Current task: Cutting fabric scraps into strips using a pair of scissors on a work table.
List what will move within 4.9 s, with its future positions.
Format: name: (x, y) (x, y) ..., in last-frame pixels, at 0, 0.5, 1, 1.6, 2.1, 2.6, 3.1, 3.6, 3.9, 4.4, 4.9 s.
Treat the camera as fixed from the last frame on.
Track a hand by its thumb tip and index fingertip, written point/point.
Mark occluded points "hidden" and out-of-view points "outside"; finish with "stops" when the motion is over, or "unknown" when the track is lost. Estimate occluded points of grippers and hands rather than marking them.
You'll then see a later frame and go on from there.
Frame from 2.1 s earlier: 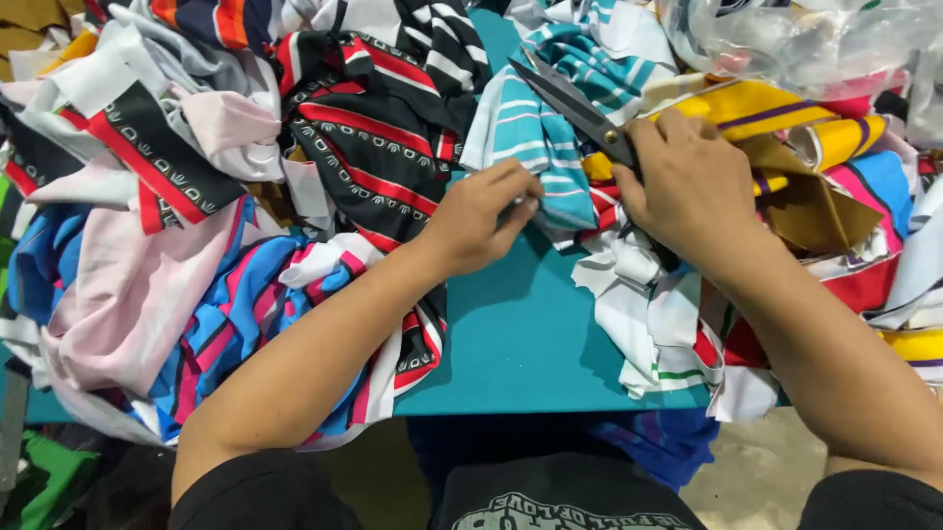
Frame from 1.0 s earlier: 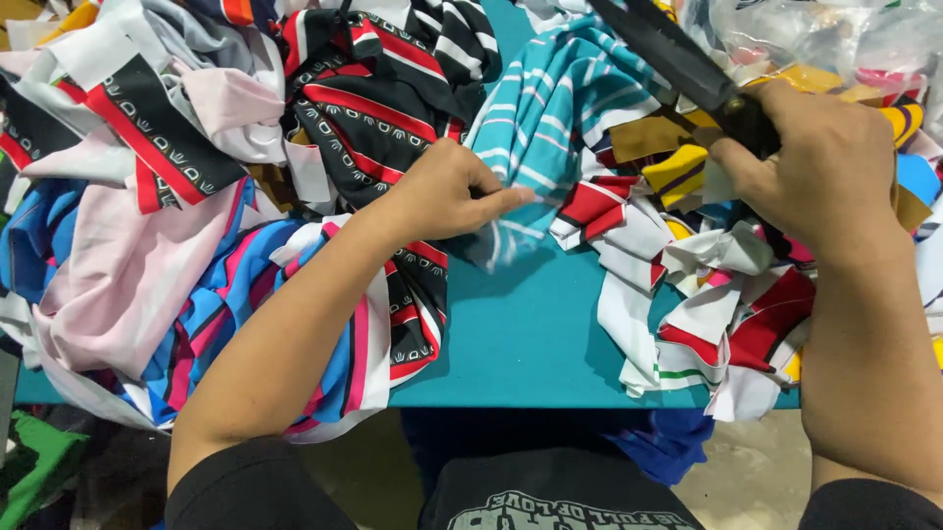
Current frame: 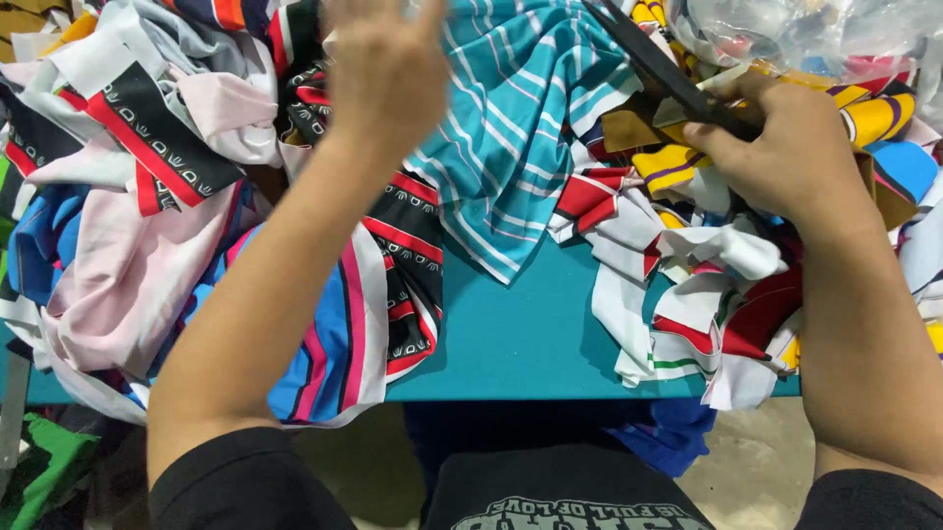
large black tailor's scissors: (693, 100) (706, 103) (718, 126) (693, 132) (693, 132) (693, 132) (693, 132) (693, 132) (685, 132) (755, 156) (887, 134)
turquoise fabric with white stripes: (508, 118) (508, 121) (561, 140) (551, 119) (539, 105) (541, 104) (527, 100) (521, 103) (519, 106) (523, 111) (520, 114)
left hand: (408, 36)/outside (580, 75)/(576, 77) (564, 96)/(556, 77) (544, 228)/(546, 172) (524, 154)/(529, 168) (504, 128)/(511, 102) (572, 165)/(597, 179) (545, 192)/(548, 186) (546, 196)/(529, 192) (549, 210)/(538, 195) (562, 208)/(519, 235)
right hand: (693, 131)/(709, 96) (678, 121)/(722, 90) (690, 130)/(724, 79) (633, 190)/(644, 192) (579, 187)/(577, 191) (581, 188)/(595, 131) (613, 143)/(591, 139) (718, 184)/(730, 142) (651, 184)/(732, 154) (764, 205)/(801, 159) (872, 265)/(895, 230)

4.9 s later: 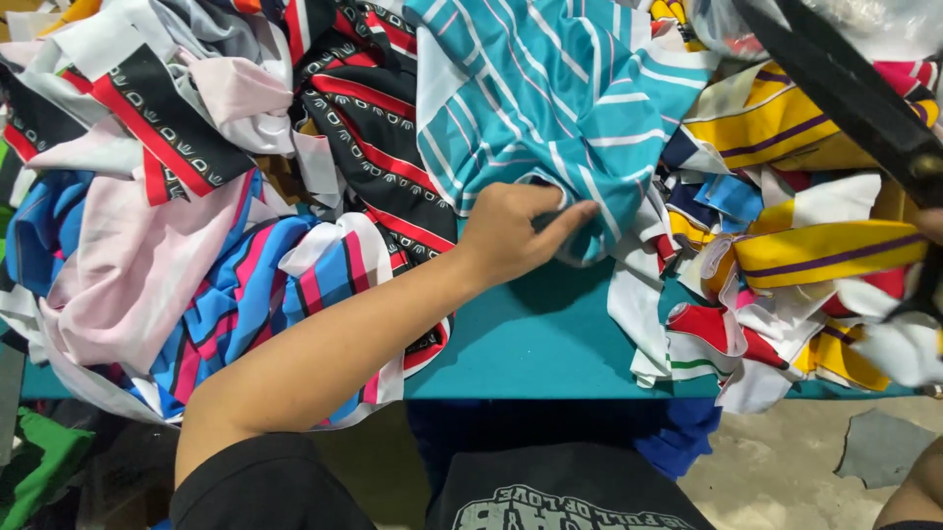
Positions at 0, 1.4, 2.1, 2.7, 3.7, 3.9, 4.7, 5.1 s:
large black tailor's scissors: (899, 140) (571, 215) (550, 178) (527, 170) (640, 54) (667, 62) (632, 106) (685, 101)
turquoise fabric with white stripes: (554, 110) (553, 103) (551, 97) (551, 97) (543, 121) (569, 115) (551, 108) (561, 92)
left hand: (592, 206)/(546, 233) (599, 240)/(594, 261) (567, 174)/(565, 201) (550, 162)/(541, 204) (575, 251)/(555, 243) (551, 134)/(527, 137) (545, 222)/(506, 221) (526, 137)/(519, 116)
right hand: (880, 269)/(903, 235) (603, 267)/(590, 228) (582, 294)/(610, 199) (574, 280)/(599, 166) (693, 130)/(706, 71) (695, 147)/(725, 73) (614, 185)/(654, 117) (640, 179)/(682, 107)

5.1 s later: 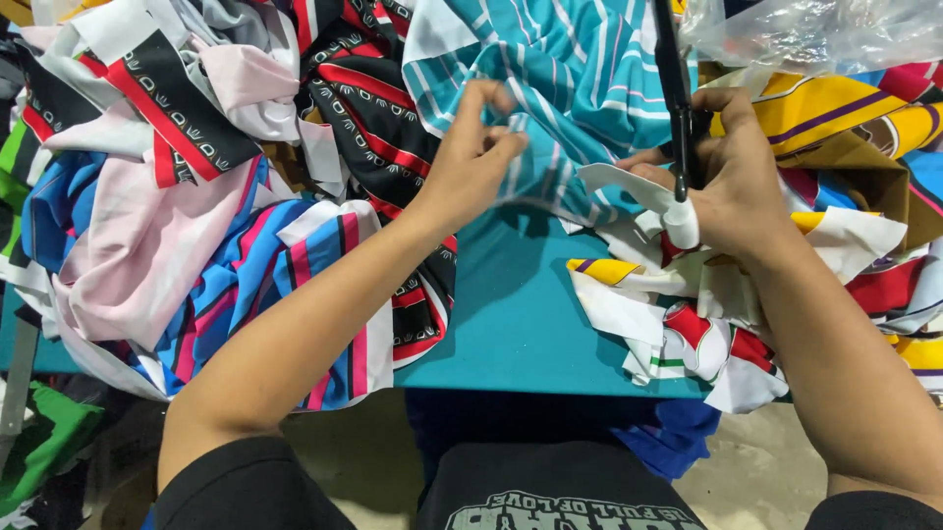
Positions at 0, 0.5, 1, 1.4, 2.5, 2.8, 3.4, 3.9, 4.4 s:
large black tailor's scissors: (678, 103) (634, 87) (637, 75) (639, 73) (738, 148) (669, 288) (622, 315) (593, 293) (582, 276)
turquoise fabric with white stripes: (557, 91) (542, 90) (536, 90) (537, 90) (555, 98) (554, 88) stops
left hand: (520, 135)/(514, 114) (550, 187)/(579, 157) (545, 177)/(578, 168) (541, 171)/(570, 160) (537, 164)/(558, 148) (539, 157)/(547, 125) (535, 156)/(531, 99) (545, 176)/(544, 107) (540, 175)/(530, 96)
right hand: (633, 181)/(677, 109) (606, 175)/(647, 104) (609, 159)/(659, 83) (605, 161)/(653, 88) (694, 266)/(697, 177) (723, 403)/(649, 311) (716, 405)/(618, 346) (623, 385)/(575, 314) (591, 360)/(568, 298)

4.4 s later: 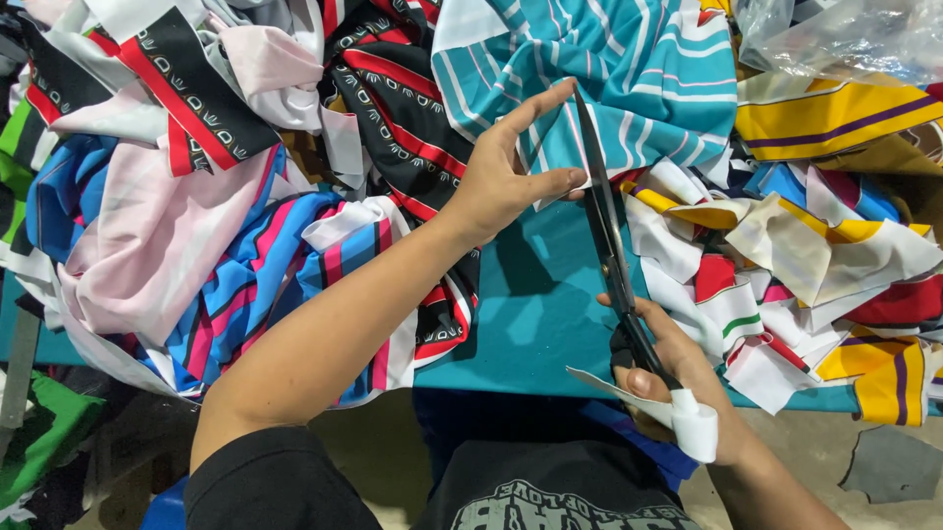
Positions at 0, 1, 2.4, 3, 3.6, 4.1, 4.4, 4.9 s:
left hand: (574, 173)/(566, 89) (562, 156)/(571, 98) (569, 180)/(573, 97) (573, 196)/(574, 95) (569, 172)/(570, 92) (573, 173)/(575, 104) (575, 192)/(573, 93) (557, 151)/(568, 91)
right hand: (629, 368)/(597, 301) (613, 376)/(597, 313) (625, 383)/(605, 313) (608, 380)/(603, 315) (615, 383)/(602, 315) (614, 387)/(596, 319) (616, 389)/(597, 319) (601, 378)/(596, 318)

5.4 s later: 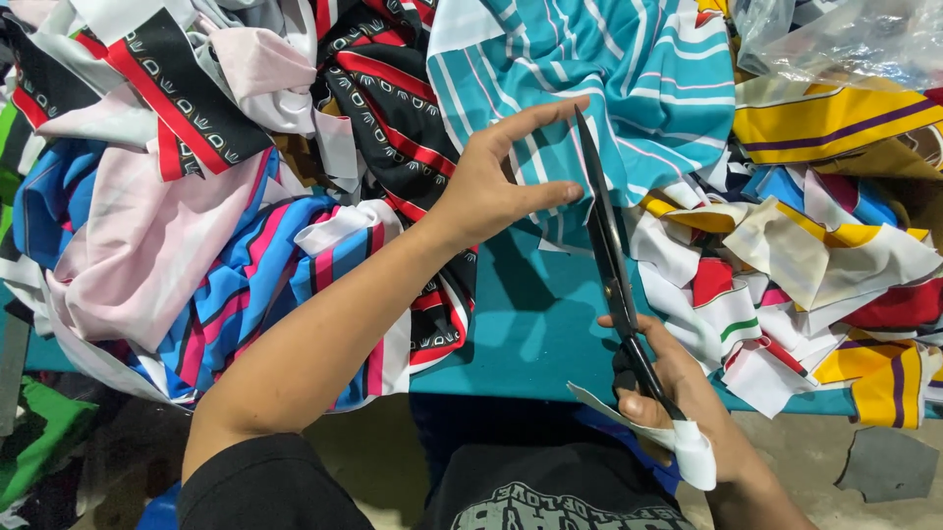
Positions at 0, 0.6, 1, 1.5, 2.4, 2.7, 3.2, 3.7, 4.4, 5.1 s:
left hand: (573, 187)/(576, 104) (565, 164)/(571, 98) (576, 192)/(573, 95) (561, 160)/(571, 97) (577, 190)/(577, 96) (561, 153)/(570, 105) (578, 197)/(578, 100) (563, 158)/(567, 104) (575, 185)/(578, 103) (555, 152)/(566, 100)
right hand: (623, 393)/(609, 318) (612, 384)/(598, 323) (621, 394)/(606, 319) (603, 384)/(598, 321) (596, 387)/(597, 321) (606, 386)/(598, 325) (612, 391)/(603, 322) (604, 390)/(596, 329) (618, 402)/(599, 322) (598, 391)/(600, 321)

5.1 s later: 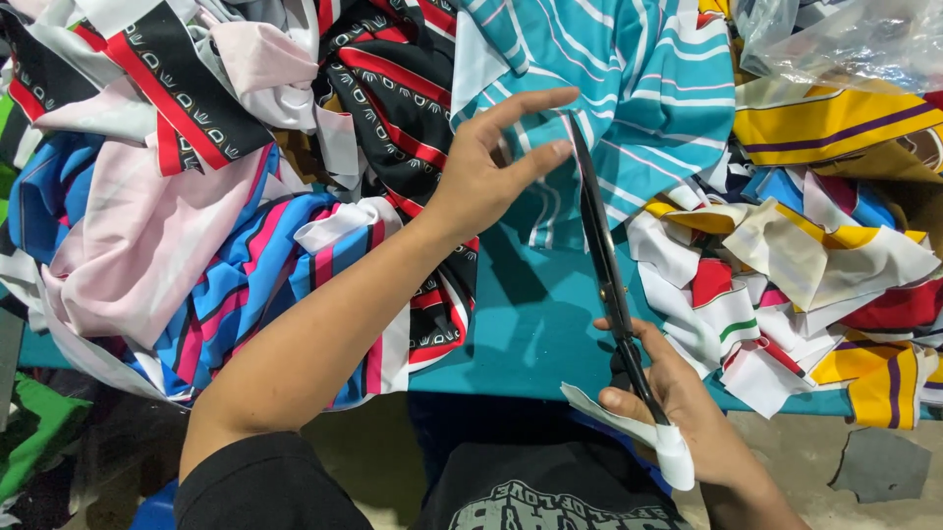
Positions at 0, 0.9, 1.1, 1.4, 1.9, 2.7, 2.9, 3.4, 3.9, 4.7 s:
large black tailor's scissors: (611, 291) (612, 292) (613, 292) (615, 292) (609, 291) (716, 107) (645, 85) (753, 30) (680, 148) (641, 192)
left hand: (557, 151)/(568, 99) (574, 188)/(576, 97) (561, 153)/(570, 95) (573, 181)/(576, 95) (542, 129)/(562, 90) (560, 151)/(572, 101) (562, 158)/(569, 100) (576, 173)/(592, 133) (501, 94)/(514, 52) (483, 73)/(466, 18)
right hand: (598, 390)/(600, 320) (597, 389)/(598, 323) (603, 390)/(599, 325) (612, 397)/(600, 324) (607, 408)/(596, 325) (662, 208)/(723, 104) (624, 176)/(670, 86) (719, 100)/(798, 52) (679, 243)/(648, 178) (732, 259)/(673, 205)

